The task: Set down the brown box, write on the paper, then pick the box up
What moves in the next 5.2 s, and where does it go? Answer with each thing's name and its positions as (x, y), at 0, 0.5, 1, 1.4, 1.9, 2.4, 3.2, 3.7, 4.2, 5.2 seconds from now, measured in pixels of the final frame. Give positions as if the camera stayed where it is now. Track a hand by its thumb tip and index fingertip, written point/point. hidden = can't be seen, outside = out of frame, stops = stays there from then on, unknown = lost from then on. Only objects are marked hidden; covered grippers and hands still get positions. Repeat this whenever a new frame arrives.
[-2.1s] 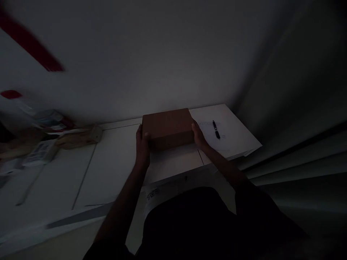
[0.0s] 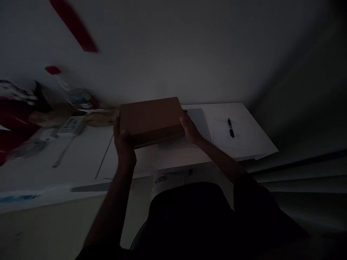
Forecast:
brown cardboard box: (152, 122) (122, 131) (118, 139) (120, 140) (117, 141) stops
black pen: (230, 128) (230, 128) (230, 128) (230, 128) (230, 128) (230, 128) (232, 130) (237, 117) (253, 119) (250, 118)
right hand: (180, 116)/(174, 107) (143, 121)/(141, 111) (131, 129)/(131, 120) (132, 132)/(132, 122) (132, 131)/(133, 121) (163, 124)/(159, 127) (229, 123)/(229, 120) (242, 114)/(240, 113) (240, 115)/(239, 118) (237, 118)/(239, 122)

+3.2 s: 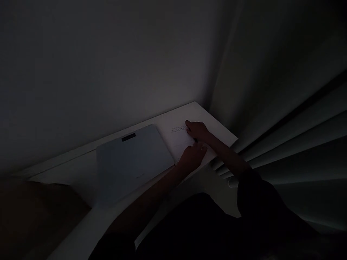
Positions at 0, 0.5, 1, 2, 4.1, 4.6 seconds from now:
black pen: (193, 136) (192, 122) (207, 118) (205, 118) (191, 137) (191, 138)
left hand: (199, 153)/(203, 150) (201, 144)/(202, 143) (202, 143)/(203, 135) (203, 143)/(203, 133) (213, 174)/(219, 175) (115, 225)/(113, 231)
right hand: (187, 130)/(187, 126) (196, 116)/(194, 116) (195, 118)/(196, 121) (194, 121)/(197, 124) (193, 127)/(189, 127) (195, 126)/(194, 126)

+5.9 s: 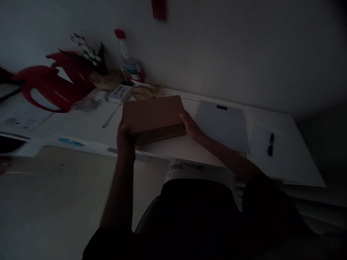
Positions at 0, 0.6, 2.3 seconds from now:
brown cardboard box: (154, 119) (153, 119) (227, 115)
left hand: (127, 124)/(130, 117) (126, 125)/(130, 116) (214, 112)/(214, 103)
right hand: (180, 111)/(178, 106) (181, 112)/(177, 105) (264, 120)/(253, 112)

